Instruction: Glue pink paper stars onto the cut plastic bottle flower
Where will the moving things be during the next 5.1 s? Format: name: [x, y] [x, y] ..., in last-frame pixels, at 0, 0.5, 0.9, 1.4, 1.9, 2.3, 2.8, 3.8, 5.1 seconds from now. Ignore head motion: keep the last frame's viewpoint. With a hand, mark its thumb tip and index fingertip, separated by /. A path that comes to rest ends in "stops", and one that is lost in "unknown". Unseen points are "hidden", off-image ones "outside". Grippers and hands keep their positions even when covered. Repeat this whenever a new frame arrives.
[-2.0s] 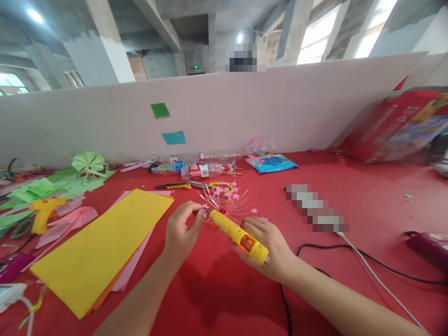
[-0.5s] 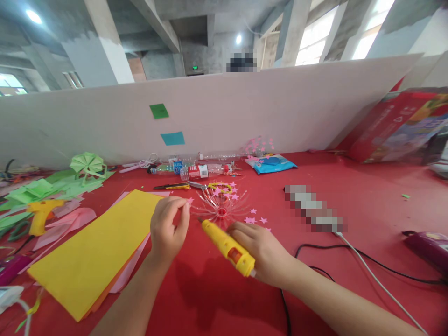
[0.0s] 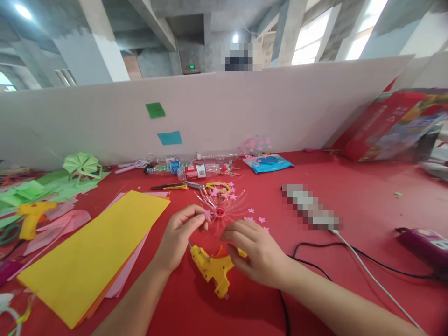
cut plastic bottle flower: [220, 207] [220, 207] [220, 207] [223, 198] stops
pink paper star: [207, 215] [227, 237] [232, 230] hidden hidden hidden [229, 205] [226, 206] [225, 209]
left hand: [204, 215]/[207, 223] [225, 236]/[222, 250] [221, 229]/[218, 242] [217, 203]/[219, 204] [218, 202]/[216, 195] [218, 203]/[223, 198] [223, 208]/[228, 207] [220, 209]/[226, 208] [220, 209]/[225, 211]
right hand: [232, 247]/[221, 246] [237, 244]/[230, 246] [241, 234]/[235, 238] [247, 191]/[247, 196] [242, 195]/[242, 199] [240, 197]/[239, 202] [236, 200]/[235, 203] [234, 205]/[231, 206] [234, 204]/[230, 207]

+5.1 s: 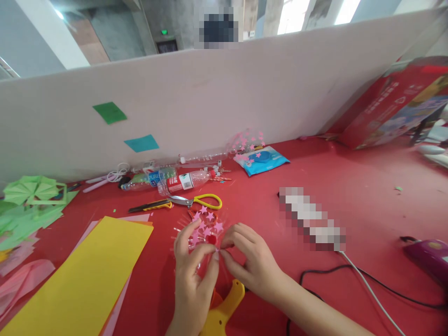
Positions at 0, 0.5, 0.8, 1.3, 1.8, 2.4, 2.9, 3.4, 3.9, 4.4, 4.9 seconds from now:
left hand: [211, 253]/[216, 253] [210, 248]/[216, 250] [209, 247]/[213, 246] [209, 245]/[212, 247] [208, 246]/[212, 248] [199, 248]/[206, 239] [169, 235]/[174, 228] [173, 230]/[177, 223] [174, 232]/[176, 224] [165, 240]/[166, 233] [201, 250]/[201, 231]
right hand: [226, 248]/[222, 255] [225, 248]/[220, 254] [224, 247]/[218, 252] [224, 247]/[216, 250] [223, 248]/[215, 249] [225, 244]/[219, 249] [231, 227]/[231, 212] [229, 224]/[228, 211] [238, 225]/[234, 223] [244, 211]/[238, 213] [219, 211]/[217, 213]

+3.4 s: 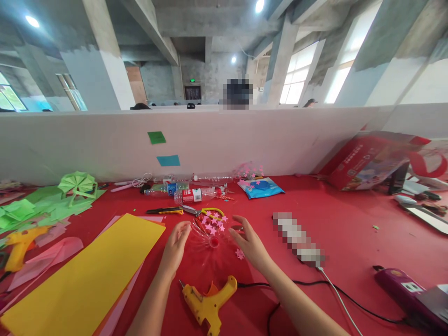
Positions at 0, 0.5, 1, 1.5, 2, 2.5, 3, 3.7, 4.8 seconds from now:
cut plastic bottle flower: [214, 236] [214, 236] [214, 236] [214, 234] [214, 232] [208, 229] [196, 228] [198, 231] [196, 232]
left hand: [189, 225]/[189, 224] [190, 225]/[189, 223] [177, 237]/[178, 232] [205, 250]/[206, 236] [206, 243]/[204, 226] [206, 244]/[202, 233] [198, 240]/[192, 234] [202, 245]/[194, 236] [199, 243]/[189, 236]
right hand: [231, 229]/[231, 220] [239, 225]/[236, 224] [244, 220]/[239, 221] [224, 219]/[221, 222] [229, 218]/[224, 225] [231, 218]/[228, 222] [210, 237]/[205, 241] [204, 244]/[201, 247] [207, 243]/[203, 245]

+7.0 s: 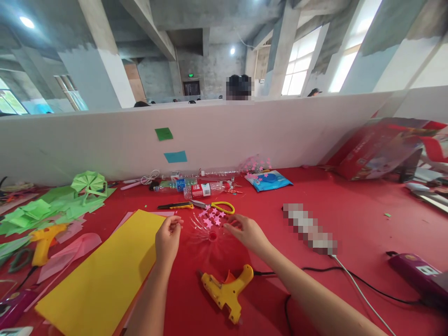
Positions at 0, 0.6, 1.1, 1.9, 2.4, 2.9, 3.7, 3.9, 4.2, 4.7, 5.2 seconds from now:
yellow hot glue gun: [227, 292] [227, 292] [227, 292] [227, 292] [227, 292] [225, 295] [247, 270] stops
pink paper star: hidden hidden hidden hidden [232, 267] [199, 237] [211, 247] stops
left hand: [179, 222]/[180, 220] [183, 221]/[177, 220] [197, 229]/[195, 225] [236, 274]/[237, 287] [227, 267]/[227, 281] [196, 241]/[197, 247] [209, 247]/[209, 256] stops
right hand: [225, 224]/[226, 224] [257, 236]/[253, 236] [249, 238]/[250, 242] [242, 271]/[235, 271] [241, 273]/[235, 277] [239, 298]/[225, 287] [239, 280]/[249, 281] [239, 280]/[250, 281] stops

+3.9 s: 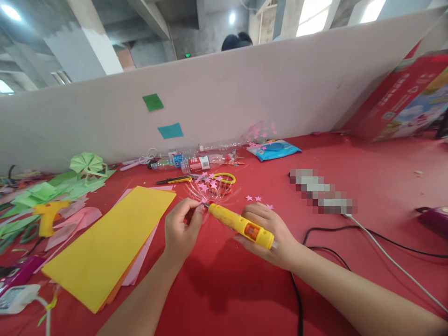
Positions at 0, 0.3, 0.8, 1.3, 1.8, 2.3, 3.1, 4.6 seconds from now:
yellow hot glue gun: [244, 227] [244, 228] [243, 229] [243, 228] [241, 232] [226, 261] [234, 265] [234, 265]
pink paper star: [204, 207] [203, 207] [203, 207] [203, 207] [195, 201] [203, 203] [221, 232] [215, 196]
left hand: [200, 206]/[202, 216] [200, 206]/[202, 215] [199, 206]/[202, 215] [199, 206]/[202, 216] [191, 204]/[193, 211] [198, 204]/[199, 215] [216, 231]/[214, 237] [208, 199]/[212, 198]
right hand: [233, 234]/[247, 237] [233, 235]/[248, 237] [233, 235]/[248, 238] [233, 235]/[249, 238] [235, 239]/[238, 236] [246, 266]/[234, 255] [229, 231]/[223, 233] [223, 194]/[221, 198]

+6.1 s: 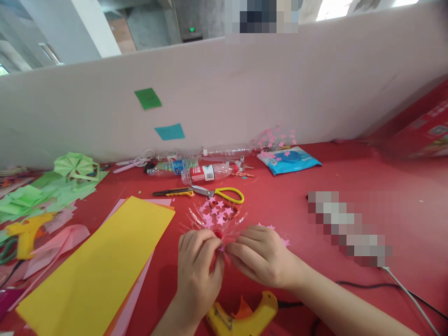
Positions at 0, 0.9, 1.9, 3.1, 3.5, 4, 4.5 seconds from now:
pink paper star: [222, 247] [222, 245] [221, 245] [221, 238] stops
right hand: [233, 249]/[228, 255] [230, 244]/[227, 248] [228, 245]/[225, 247] [229, 240]/[222, 242] stops

